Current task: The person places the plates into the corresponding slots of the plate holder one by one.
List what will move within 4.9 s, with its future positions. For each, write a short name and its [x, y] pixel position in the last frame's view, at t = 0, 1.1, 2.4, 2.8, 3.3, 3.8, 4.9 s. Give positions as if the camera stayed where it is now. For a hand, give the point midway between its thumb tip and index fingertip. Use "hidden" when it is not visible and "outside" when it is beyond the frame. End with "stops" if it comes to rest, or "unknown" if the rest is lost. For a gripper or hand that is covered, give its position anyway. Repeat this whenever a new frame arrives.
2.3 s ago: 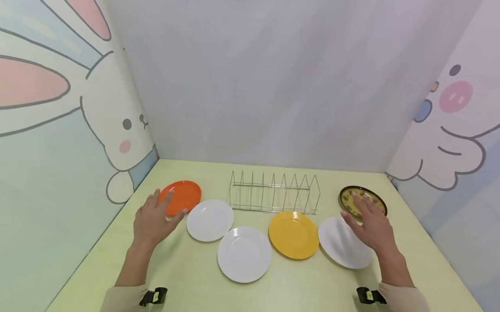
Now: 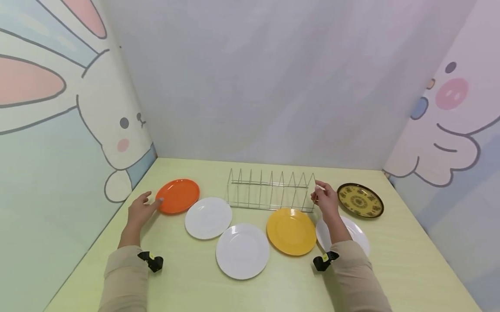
orange plate: [178, 197] [174, 197] [177, 190] [184, 188] [196, 183] [206, 175] [229, 177]
left hand: [152, 197] [151, 200] [151, 192] [160, 187] [174, 182] [187, 176] [223, 179]

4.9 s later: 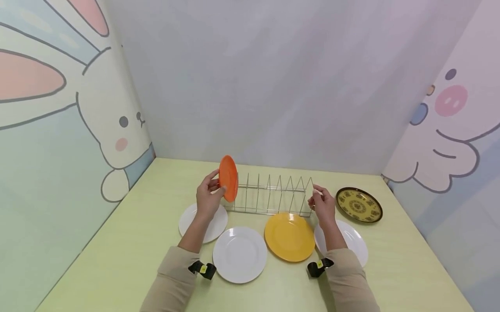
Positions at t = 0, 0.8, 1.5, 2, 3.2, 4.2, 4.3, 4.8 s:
small white plate: [202, 223] [202, 223] [202, 223] [202, 223] [202, 223] [201, 223] [199, 222] [191, 208]
left hand: [221, 180] [227, 187] [226, 188] [218, 198] [179, 212] [177, 220] [177, 217] [164, 207]

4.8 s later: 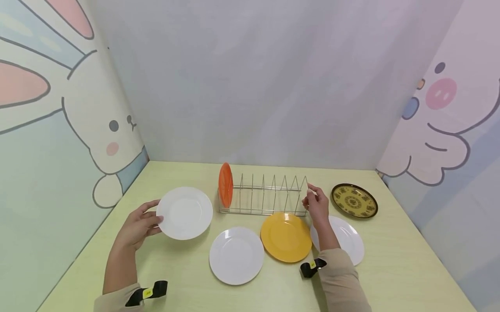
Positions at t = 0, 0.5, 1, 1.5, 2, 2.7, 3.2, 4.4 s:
small white plate: [184, 212] [185, 209] [188, 199] [195, 193] [203, 184] [212, 175] [223, 177] [234, 186]
left hand: [158, 211] [160, 209] [164, 206] [173, 204] [187, 199] [200, 191] [214, 190] [228, 190]

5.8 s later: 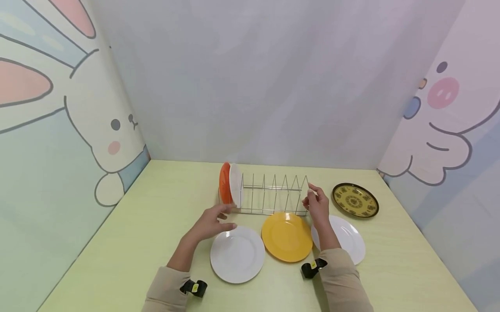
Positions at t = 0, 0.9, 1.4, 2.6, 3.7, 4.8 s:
white plate: [237, 255] [237, 254] [236, 252] [238, 211] [229, 175] [242, 183]
left hand: [235, 219] [227, 237] [227, 231] [215, 207] [215, 183] [234, 190]

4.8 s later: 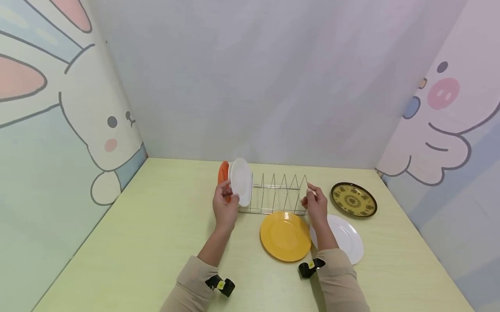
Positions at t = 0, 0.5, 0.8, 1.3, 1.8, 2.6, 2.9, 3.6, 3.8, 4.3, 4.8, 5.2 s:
yellow plate: [285, 237] [285, 237] [285, 237] [285, 237] [285, 237] [285, 237] [285, 237] [285, 237] [282, 237] [271, 229] [271, 222] [266, 210]
left hand: [233, 190] [237, 192] [240, 193] [240, 196] [248, 205] [264, 222] [267, 224] [268, 228] [265, 226] [255, 216] [251, 210] [246, 204]

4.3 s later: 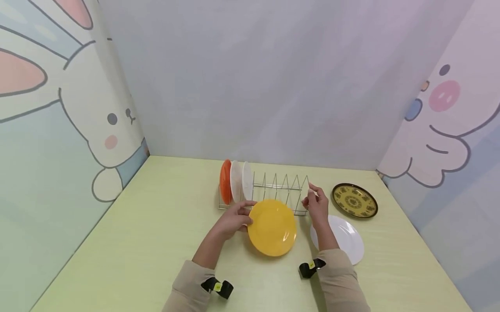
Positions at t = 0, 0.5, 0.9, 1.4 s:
yellow plate: [272, 228] [273, 221] [267, 209] [256, 187]
left hand: [256, 214] [253, 209] [247, 202] [237, 186]

